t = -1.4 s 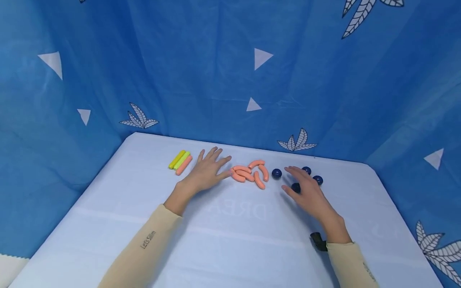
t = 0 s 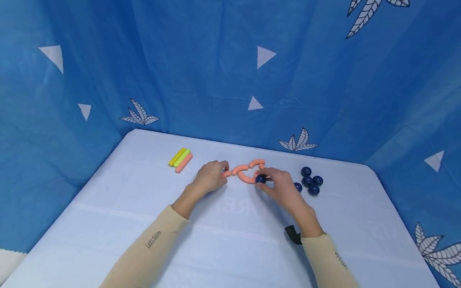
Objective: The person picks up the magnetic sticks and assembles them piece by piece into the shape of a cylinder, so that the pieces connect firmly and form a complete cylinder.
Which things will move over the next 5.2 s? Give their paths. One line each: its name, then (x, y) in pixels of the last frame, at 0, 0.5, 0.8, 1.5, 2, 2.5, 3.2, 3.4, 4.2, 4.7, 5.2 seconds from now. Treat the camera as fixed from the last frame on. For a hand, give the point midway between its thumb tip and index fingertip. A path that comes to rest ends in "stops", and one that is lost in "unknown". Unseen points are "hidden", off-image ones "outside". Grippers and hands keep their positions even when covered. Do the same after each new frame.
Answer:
curved pink magnetic stick: (228, 174) (228, 184) (233, 188) (218, 195) (213, 199) (213, 199) (214, 199) (215, 200) (219, 205) stops
curved pink magnetic stick: (246, 178) (246, 178) (246, 178) (246, 178) (242, 177) (244, 193) (241, 191) (242, 192) (238, 185) (231, 181) (230, 179)
dark blue magnetic ball: (261, 179) (245, 191) (244, 192) (235, 186) (225, 185) (226, 186) (228, 186) (228, 186) (222, 189) (217, 191) (218, 191)
dark blue magnetic ball: (297, 187) (297, 187) (297, 187) (297, 187) (297, 187) (297, 187) (297, 187) (297, 187) (297, 187) (297, 187) (288, 191)
left hand: (226, 176) (225, 187) (231, 190) (227, 191) (217, 193) (218, 194) (232, 191) (234, 192) (232, 188) (225, 187) (226, 185)
right hand: (258, 181) (241, 193) (240, 193) (249, 186) (246, 190) (246, 197) (245, 191) (246, 191) (252, 189) (286, 182) (289, 194)

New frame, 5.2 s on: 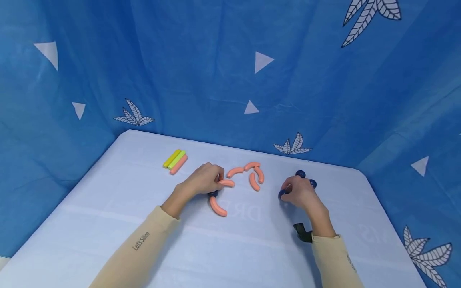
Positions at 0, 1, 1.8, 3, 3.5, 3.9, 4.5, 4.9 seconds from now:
curved pink magnetic stick: (216, 208) (221, 217) (220, 215) (222, 217) (223, 218) (230, 221) stops
curved pink magnetic stick: (226, 182) (234, 191) (223, 185) (215, 189) (215, 190) (219, 196) (214, 201) (211, 205)
curved pink magnetic stick: (253, 182) (253, 182) (253, 182) (247, 193) (240, 195) (243, 198) (243, 200) (237, 197)
dark blue magnetic ball: (213, 194) (219, 201) (211, 199) (209, 205) (211, 205) (217, 210) (216, 211) (214, 216)
dark blue magnetic ball: (283, 194) (247, 197) (233, 186) (227, 186) (229, 187) (232, 189) (233, 190) (227, 188)
left hand: (221, 187) (229, 196) (223, 189) (218, 191) (220, 192) (222, 196) (240, 198) (233, 197)
right hand: (283, 197) (246, 197) (282, 180) (250, 195) (243, 194) (244, 197) (243, 198) (264, 184)

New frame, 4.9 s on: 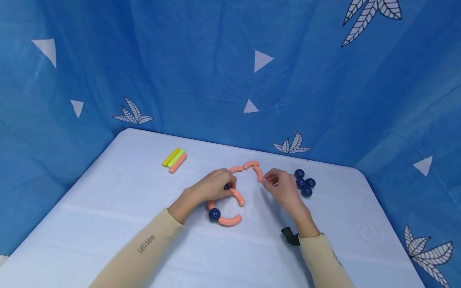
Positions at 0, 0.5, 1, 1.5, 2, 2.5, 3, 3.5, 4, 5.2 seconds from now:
curved pink magnetic stick: (230, 222) (231, 222) (231, 222) (231, 222) (231, 222) (232, 222) (245, 211) (249, 200) (250, 199) (246, 207)
curved pink magnetic stick: (211, 204) (210, 207) (210, 207) (210, 207) (210, 207) (209, 209) (221, 217) (230, 218) (231, 217) (222, 202)
curved pink magnetic stick: (238, 196) (236, 196) (236, 196) (236, 194) (235, 193) (231, 189) (230, 190) (230, 189) (227, 189) (237, 183)
dark blue magnetic ball: (214, 214) (215, 218) (215, 218) (215, 218) (215, 218) (218, 221) (237, 223) (246, 216) (248, 214) (235, 211)
dark blue magnetic ball: (227, 187) hidden hidden hidden hidden hidden (217, 200) (219, 203) (220, 203) (223, 186)
dark blue magnetic ball: (306, 191) (306, 193) (305, 194) (257, 201) (244, 206) (242, 195) (242, 191) (242, 189) (241, 188) (250, 190)
straight yellow magnetic stick: (171, 157) (171, 157) (171, 157) (171, 157) (171, 157) (171, 157) (171, 157) (171, 157) hidden (217, 162)
left hand: (233, 196) (234, 198) (232, 198) (232, 196) (232, 196) (225, 191) (225, 194) (227, 195) (179, 155) (217, 165)
right hand: (263, 183) (309, 191) (309, 198) (260, 204) (247, 213) (235, 215) (245, 205) (245, 194) (241, 190) (247, 194)

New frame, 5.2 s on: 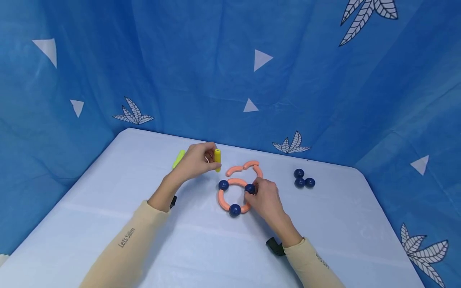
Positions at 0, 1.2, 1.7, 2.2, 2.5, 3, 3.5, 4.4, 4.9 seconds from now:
curved pink magnetic stick: (246, 206) (225, 222) (224, 227) (226, 212) (229, 204) (230, 203) (224, 200) (222, 203) (226, 201)
curved pink magnetic stick: (222, 201) (217, 197) (222, 197) (232, 189) (240, 183) (241, 182) (240, 182) (248, 204) (251, 207)
curved pink magnetic stick: (237, 182) (243, 203) (246, 212) (251, 207) (254, 205) (254, 204) (249, 206) (236, 226) (237, 227)
dark blue magnetic ball: (235, 210) (212, 210) (214, 210) (220, 196) (227, 188) (229, 187) (227, 184) (236, 193) (240, 194)
dark blue magnetic ball: (223, 185) (233, 191) (237, 194) (246, 190) (253, 186) (254, 186) (252, 191) (250, 218) (252, 222)
dark blue magnetic ball: (250, 189) (242, 217) (241, 224) (242, 217) (244, 210) (244, 209) (234, 209) (221, 216) (222, 216)
straight yellow magnetic stick: (218, 160) (234, 179) (240, 185) (250, 179) (257, 176) (257, 176) (257, 180) (257, 210) (259, 213)
straight pink magnetic stick: (179, 163) (179, 163) (183, 162) (187, 161) (202, 161) (230, 175) (228, 172) (240, 182) (244, 184)
left hand: (218, 163) (233, 191) (206, 166) (183, 161) (202, 161) (230, 185) (228, 186) (235, 194) (214, 170)
right hand: (247, 192) (239, 195) (233, 198) (242, 193) (248, 188) (250, 186) (249, 193) (244, 196) (238, 197)

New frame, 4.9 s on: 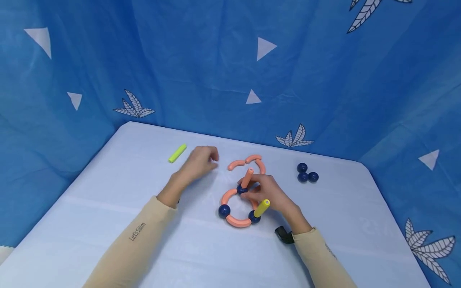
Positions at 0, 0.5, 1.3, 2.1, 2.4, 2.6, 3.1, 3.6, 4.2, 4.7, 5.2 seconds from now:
curved pink magnetic stick: (228, 196) (235, 188) (246, 179) (245, 180) (246, 179) (246, 180) (246, 180) (245, 181) (244, 186) stops
curved pink magnetic stick: (254, 202) (259, 199) hidden (262, 198) (262, 199) (262, 192) (262, 192) (261, 192) (263, 196) stops
curved pink magnetic stick: (238, 222) (240, 216) (244, 205) (237, 203) (236, 202) (236, 202) (236, 202) (237, 205) (244, 214) (249, 218) (249, 218)
dark blue magnetic ball: (242, 189) (249, 185) (259, 180) (258, 183) (258, 184) (258, 183) (258, 183) (257, 184) stops
dark blue magnetic ball: (254, 217) (256, 213) (260, 206) (251, 209) (251, 208) (250, 208) (250, 208) (252, 210) (260, 212) (265, 213) (265, 213)
dark blue magnetic ball: (224, 210) (228, 201) (235, 190) (233, 186) (234, 186) (233, 186) (233, 186) (233, 188) (233, 198) (235, 206) (235, 206)
dark blue magnetic ball: (303, 177) (303, 177) (303, 177) (303, 177) (303, 177) (302, 176) (301, 175) (280, 156) (268, 161) stops
straight yellow magnetic stick: (261, 208) (264, 205) (267, 198) (259, 200) (257, 200) (257, 200) (257, 200) (259, 202) (268, 205) (273, 205) (273, 205)
straight pink magnetic stick: (246, 178) (256, 174) (265, 169) (265, 173) (265, 172) (266, 173) (266, 173) (265, 173) (261, 175) stops
straight lime green magnetic stick: (177, 153) (188, 153) (239, 178) (234, 172) (234, 172) (234, 173) (233, 172) (233, 176) (234, 186) (236, 194) (236, 194)
left hand: (215, 164) (183, 156) (240, 182) (235, 187) (235, 187) (236, 187) (236, 188) (234, 191) (230, 196) (238, 187) (261, 180)
right hand: (240, 192) (247, 189) (257, 183) (257, 186) (260, 187) (280, 175) (301, 175) (281, 155) (267, 162) (263, 165) (268, 162)

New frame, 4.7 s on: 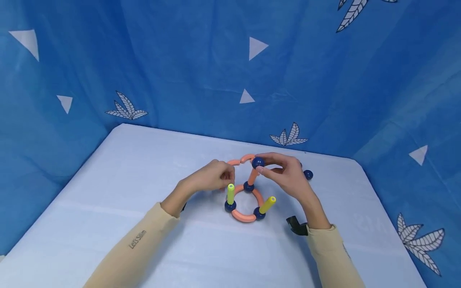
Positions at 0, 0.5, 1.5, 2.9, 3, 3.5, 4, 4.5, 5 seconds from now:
curved pink magnetic stick: (238, 189) (238, 189) (238, 189) (225, 190) (224, 190) (224, 190) (221, 192) (218, 194) (217, 197)
curved pink magnetic stick: (259, 198) (259, 198) (259, 198) (249, 184) (249, 184) (248, 184) (243, 183) (240, 182) (238, 183)
curved pink magnetic stick: (243, 218) (243, 218) (243, 218) (245, 209) stops
dark blue magnetic ball: (249, 186) (249, 186) (249, 186) (237, 179) (237, 179) (235, 179) (230, 180) (225, 182) (223, 184)
dark blue magnetic ball: (259, 213) (259, 213) (259, 213) (256, 199) (256, 199) (255, 196) (252, 194) (249, 193) (248, 192)
dark blue magnetic ball: (258, 163) (259, 163) (255, 162) (241, 155) (241, 156) (238, 154) (232, 155) (227, 156) (224, 159)
dark blue magnetic ball: (308, 174) (308, 174) (301, 167) (269, 173) (269, 173) (267, 173) (262, 170) (259, 168) (257, 168)
straight yellow magnetic stick: (267, 205) (267, 205) (267, 205) (262, 188) (262, 188) (261, 187) (256, 185) (253, 183) (252, 182)
straight pink magnetic stick: (253, 177) (254, 176) (250, 175) (239, 168) (239, 168) (236, 167) (230, 169) (226, 169) (223, 172)
left hand: (233, 187) (256, 179) (251, 185) (239, 178) (239, 178) (237, 179) (230, 180) (226, 181) (224, 183)
right hand: (257, 164) (261, 161) (297, 168) (268, 172) (271, 168) (269, 193) (253, 195) (273, 169) (294, 166)

